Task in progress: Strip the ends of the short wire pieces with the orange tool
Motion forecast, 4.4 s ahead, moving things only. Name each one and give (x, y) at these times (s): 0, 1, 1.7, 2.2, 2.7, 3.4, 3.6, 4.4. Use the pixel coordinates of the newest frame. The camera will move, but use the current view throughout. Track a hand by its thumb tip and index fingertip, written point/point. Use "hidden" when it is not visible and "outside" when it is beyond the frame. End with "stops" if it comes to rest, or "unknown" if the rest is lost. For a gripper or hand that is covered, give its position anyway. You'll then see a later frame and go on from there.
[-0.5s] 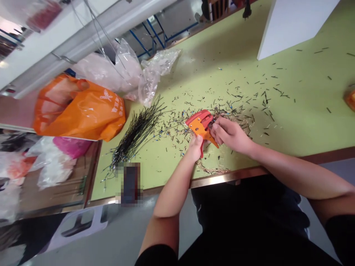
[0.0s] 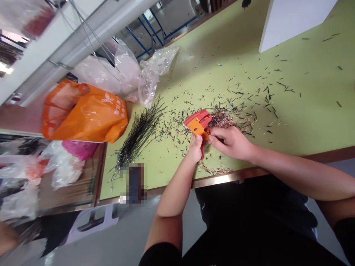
short wire piece with blue tip: (210, 132) hidden (210, 130) hidden hidden hidden hidden (217, 119)
left hand: (196, 135)/(210, 129) (198, 132)/(209, 144) (196, 131)/(208, 134) (198, 131)/(209, 133) (200, 132)/(210, 136) (200, 134)/(207, 149) (198, 133)/(207, 148) (193, 136)/(213, 149)
right hand: (210, 138)/(219, 144) (208, 141)/(213, 150) (210, 133)/(220, 144) (211, 135)/(215, 145) (209, 136)/(216, 147) (207, 138)/(212, 150) (205, 139)/(212, 150) (217, 119)/(221, 133)

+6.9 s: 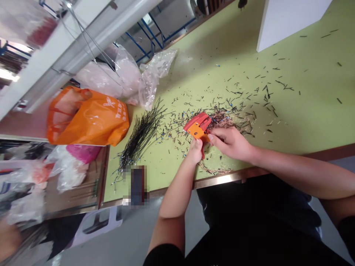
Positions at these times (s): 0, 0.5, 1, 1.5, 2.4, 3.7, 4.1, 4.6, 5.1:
orange wire stripper: (197, 129) (200, 129) (199, 128) (200, 128) (195, 128) (201, 128) (201, 127) (182, 126) (196, 129)
short wire piece with blue tip: hidden hidden hidden hidden (212, 115) (217, 119) (217, 118) (218, 115) (208, 136)
left hand: (197, 138)/(207, 133) (199, 139)/(210, 129) (199, 139)/(207, 146) (201, 138)/(207, 150) (187, 133)/(210, 144) (200, 134)/(209, 149) (194, 132)/(209, 149) (170, 127)/(198, 136) (193, 138)/(206, 130)
right hand: (208, 136)/(218, 146) (209, 137)/(221, 144) (207, 140)/(214, 150) (207, 138)/(213, 150) (221, 120)/(213, 118) (219, 119)/(219, 120) (217, 118)/(220, 119) (221, 116)/(222, 116) (211, 137)/(211, 139)

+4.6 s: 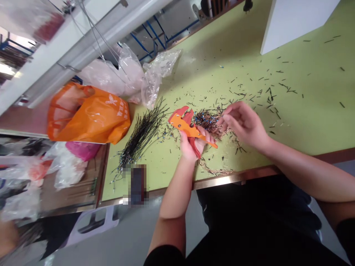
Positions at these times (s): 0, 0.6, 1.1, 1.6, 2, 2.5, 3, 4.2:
orange wire stripper: (185, 126) (199, 129) (199, 129) (198, 129) (199, 129) (201, 128) (204, 129) (198, 127)
short wire piece with blue tip: (222, 115) (211, 136) (211, 136) (213, 134) (215, 132) (218, 129) (220, 121) (215, 126)
left hand: (174, 126)/(201, 136) (197, 138)/(209, 130) (197, 139)/(211, 138) (199, 139)/(208, 144) (201, 139)/(206, 148) (196, 138)/(213, 148) (199, 139)/(215, 148) (196, 135)/(213, 134)
right hand: (226, 116)/(226, 116) (214, 136)/(214, 139) (214, 138)/(214, 139) (212, 141)/(212, 142) (213, 142)/(213, 142) (222, 132)/(224, 130) (221, 121)/(225, 122) (218, 129)/(223, 128)

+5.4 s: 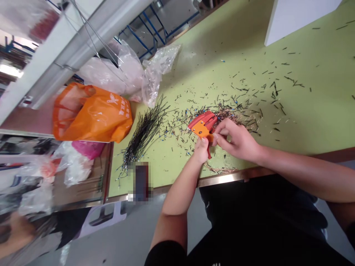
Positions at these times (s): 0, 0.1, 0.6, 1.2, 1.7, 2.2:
orange wire stripper: (202, 127) (202, 127) (202, 126) (197, 125) (191, 121) (193, 118)
left hand: (202, 137)/(210, 144) (200, 137)/(207, 147) (199, 137)/(208, 149) (188, 129)/(211, 138) (183, 122)/(208, 129) (202, 122)/(211, 121)
right hand: (215, 136)/(218, 135) (214, 137)/(218, 136) (212, 138)/(217, 137) (217, 131)/(220, 130) (247, 91)/(222, 93) (249, 95)/(226, 86)

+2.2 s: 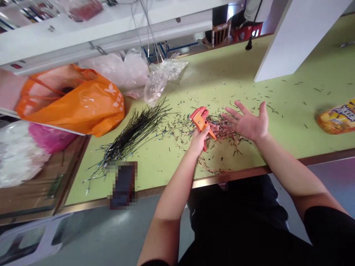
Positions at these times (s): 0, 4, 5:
orange wire stripper: (200, 121) (264, 106) (245, 117)
thin black wire: hidden (59, 73) (196, 124)
left hand: (209, 125)/(213, 127) (85, 101)/(90, 101) (187, 130)/(187, 128)
right hand: (249, 110)/(230, 102) (248, 111)/(246, 108) (243, 126)/(236, 134)

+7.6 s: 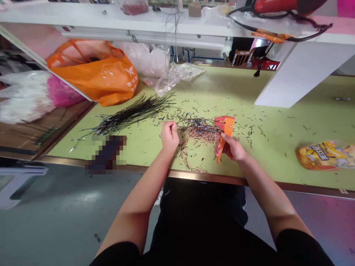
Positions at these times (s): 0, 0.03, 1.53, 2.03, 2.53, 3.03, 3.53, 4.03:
orange wire stripper: (226, 131) (226, 131) (215, 135) (239, 135) (231, 136) (221, 130) (218, 134) (218, 134)
thin black wire: (195, 124) (195, 124) (207, 127) (203, 120) (208, 121) (209, 123) (208, 128) (207, 128)
left hand: (174, 125)/(175, 124) (174, 125)/(175, 124) (201, 127)/(205, 127) (199, 120)/(204, 120) (202, 123)/(207, 122) (201, 124)/(205, 124) (198, 129)/(205, 128) (198, 130)/(205, 129)
right hand: (222, 133)/(220, 147) (222, 133)/(220, 147) (211, 140)/(209, 149) (226, 130)/(228, 119) (217, 139)/(218, 145) (219, 132)/(218, 143) (214, 136)/(214, 147) (213, 135)/(215, 148)

